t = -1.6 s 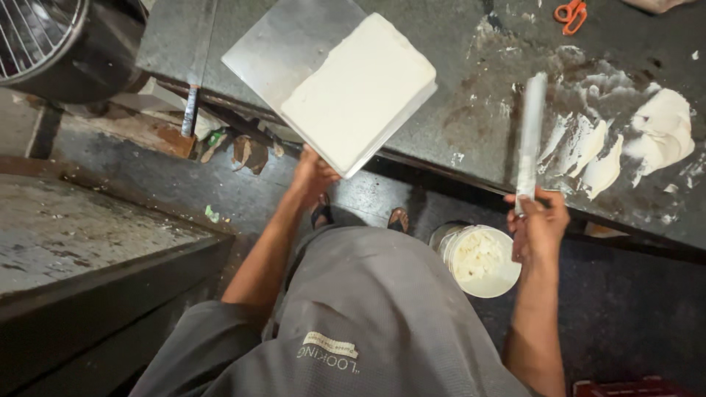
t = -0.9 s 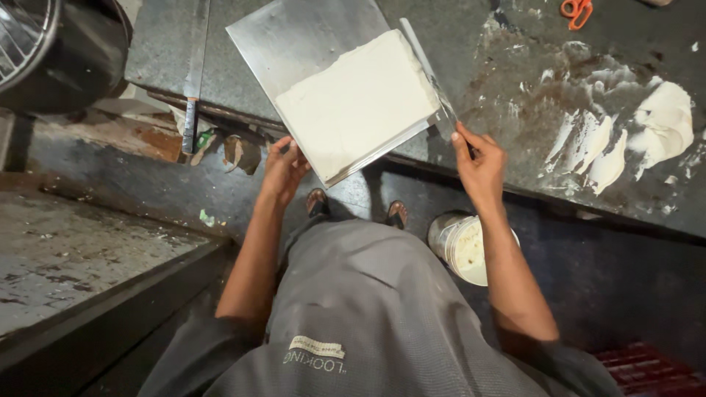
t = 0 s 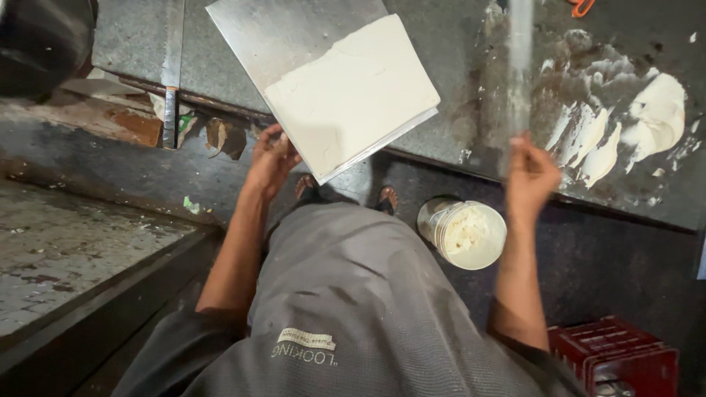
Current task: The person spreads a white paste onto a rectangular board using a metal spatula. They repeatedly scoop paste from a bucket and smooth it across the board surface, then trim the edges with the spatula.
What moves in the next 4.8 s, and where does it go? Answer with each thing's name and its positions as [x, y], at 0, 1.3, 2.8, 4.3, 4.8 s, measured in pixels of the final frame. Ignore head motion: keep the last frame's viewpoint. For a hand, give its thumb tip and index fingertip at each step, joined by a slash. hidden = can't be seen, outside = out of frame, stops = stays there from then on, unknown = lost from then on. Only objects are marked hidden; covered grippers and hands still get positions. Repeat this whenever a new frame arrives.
metal board with white frosted cake: [325, 68] [369, 66] [366, 60] stops
long metal icing spatula: [520, 83] [442, 99] [520, 151] [511, 151] [524, 158]
left hand: [286, 137]/[283, 126] [349, 158]/[346, 139] [383, 160]/[370, 140] [392, 160]/[376, 140] [399, 165]/[386, 144]
right hand: [517, 142]/[515, 140] [449, 154]/[456, 143] [509, 199]/[504, 189] [503, 198]/[496, 189] [512, 203]/[505, 194]

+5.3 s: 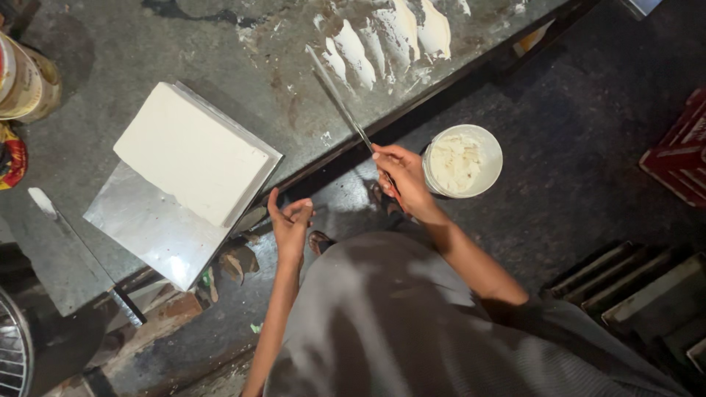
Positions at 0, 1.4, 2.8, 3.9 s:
long metal icing spatula: [352, 119] [353, 121] [407, 85] [378, 82]
left hand: [309, 204]/[276, 191] [278, 195]/[254, 179] [191, 249]/[155, 266] [189, 264]/[187, 277]
right hand: [377, 158]/[371, 150] [373, 164]/[372, 147] [429, 120]/[423, 91] [404, 129]/[399, 116]

